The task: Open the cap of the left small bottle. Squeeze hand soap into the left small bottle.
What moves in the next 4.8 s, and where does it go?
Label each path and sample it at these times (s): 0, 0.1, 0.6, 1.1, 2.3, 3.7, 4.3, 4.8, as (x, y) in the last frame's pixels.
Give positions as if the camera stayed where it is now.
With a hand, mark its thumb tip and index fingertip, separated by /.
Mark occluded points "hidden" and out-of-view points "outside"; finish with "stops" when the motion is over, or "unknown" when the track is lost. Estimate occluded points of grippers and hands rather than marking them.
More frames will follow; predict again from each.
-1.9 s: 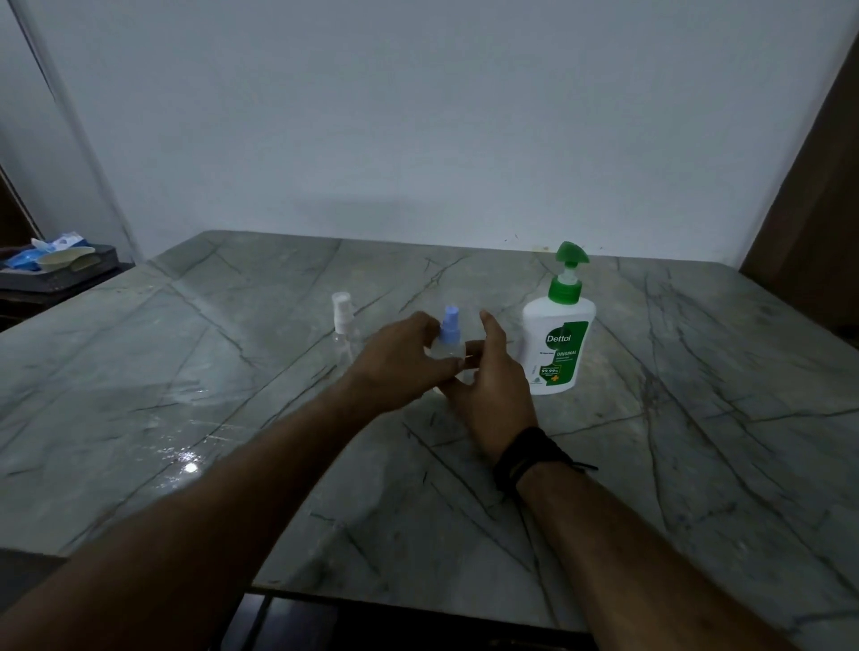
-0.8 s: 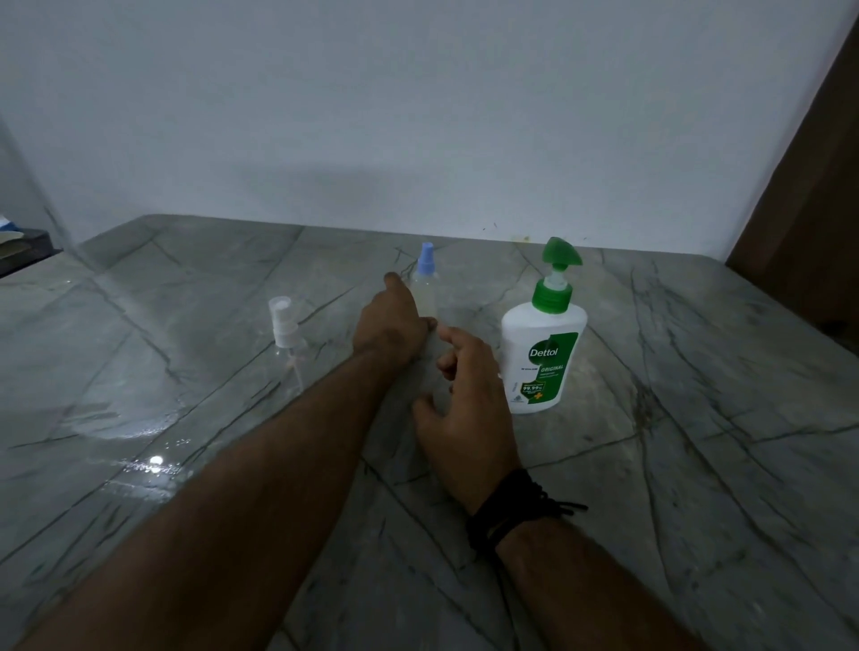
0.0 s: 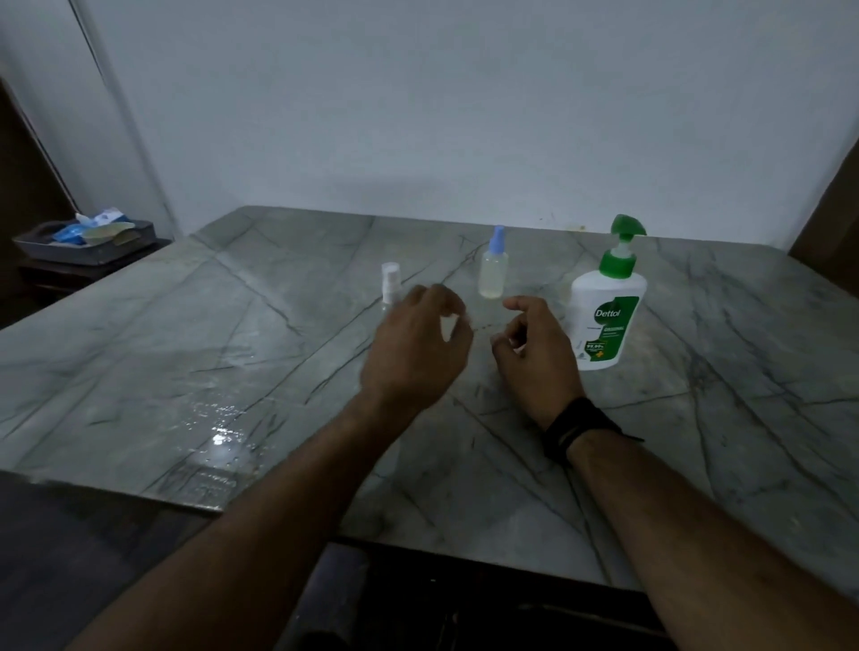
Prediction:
small clear bottle: (428, 325) (432, 325) (451, 326) (491, 341) (489, 339) (489, 331) stops
white spray cap: (391, 282) (401, 281) (454, 278) (496, 294) (491, 292) (458, 341) (465, 342) (465, 342)
left hand: (469, 318)/(462, 308) (435, 302)/(414, 280) (466, 290)/(453, 275) (494, 299)/(495, 268) (490, 302)/(493, 290) (480, 351)/(469, 313) (501, 352)/(478, 333) (503, 352)/(477, 335)
right hand: (497, 337)/(503, 304) (495, 338)/(501, 306) (473, 336)/(500, 298) (477, 331)/(493, 309) (472, 334)/(489, 308) (473, 339)/(495, 301) (528, 294)/(594, 220) (554, 298)/(641, 200)

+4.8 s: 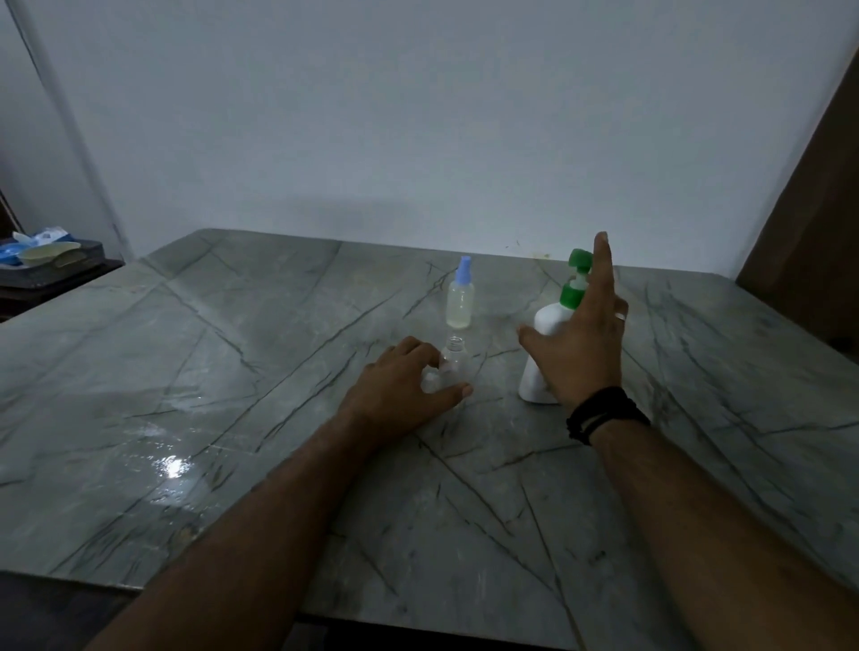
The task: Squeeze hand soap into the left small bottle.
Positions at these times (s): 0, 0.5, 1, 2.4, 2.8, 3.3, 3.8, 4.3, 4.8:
white Dettol soap bottle with green pump: (554, 346) (540, 392) (528, 399) (524, 401) stops
left hand: (470, 390)/(444, 370) (471, 390)/(444, 367) (463, 367)/(442, 335) (464, 369)/(445, 338) (465, 368)/(448, 341) (465, 370)/(449, 346) stops
right hand: (520, 332)/(601, 238) (496, 383)/(483, 289) (478, 393)/(456, 313) (468, 384)/(462, 311) (470, 384)/(465, 314) (469, 383)/(464, 310) stops

